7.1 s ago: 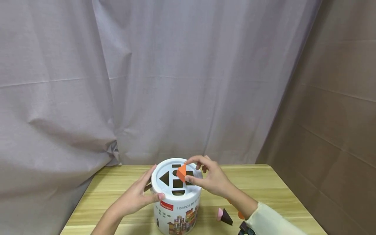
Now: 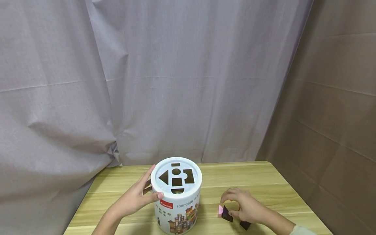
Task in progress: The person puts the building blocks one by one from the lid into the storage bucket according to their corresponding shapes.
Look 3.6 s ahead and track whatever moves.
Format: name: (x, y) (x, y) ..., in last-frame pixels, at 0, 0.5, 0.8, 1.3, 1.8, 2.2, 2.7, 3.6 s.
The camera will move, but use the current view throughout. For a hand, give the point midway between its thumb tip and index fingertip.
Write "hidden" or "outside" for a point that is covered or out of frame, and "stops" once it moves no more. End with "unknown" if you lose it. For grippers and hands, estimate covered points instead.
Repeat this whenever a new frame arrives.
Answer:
dark brown triangular block: (227, 215) (226, 216) (227, 216) (227, 215) (226, 214) (227, 209) (226, 199) (218, 180)
right hand: (230, 207) (230, 219) (230, 219) (231, 216) (231, 215) (232, 209) (232, 197) (226, 177)

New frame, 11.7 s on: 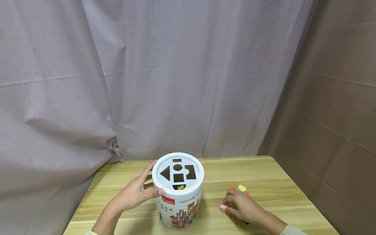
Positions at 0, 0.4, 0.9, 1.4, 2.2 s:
pink semicircular block: (223, 208) (226, 208) (228, 196) (224, 184) (212, 173)
right hand: (229, 209) (229, 208) (233, 197) (230, 184) (219, 173)

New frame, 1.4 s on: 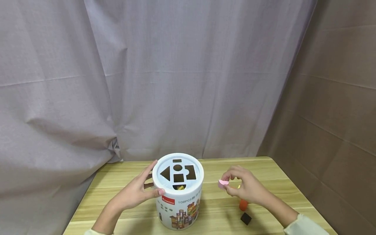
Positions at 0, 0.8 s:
pink semicircular block: (223, 184) (212, 174)
right hand: (229, 185) (218, 174)

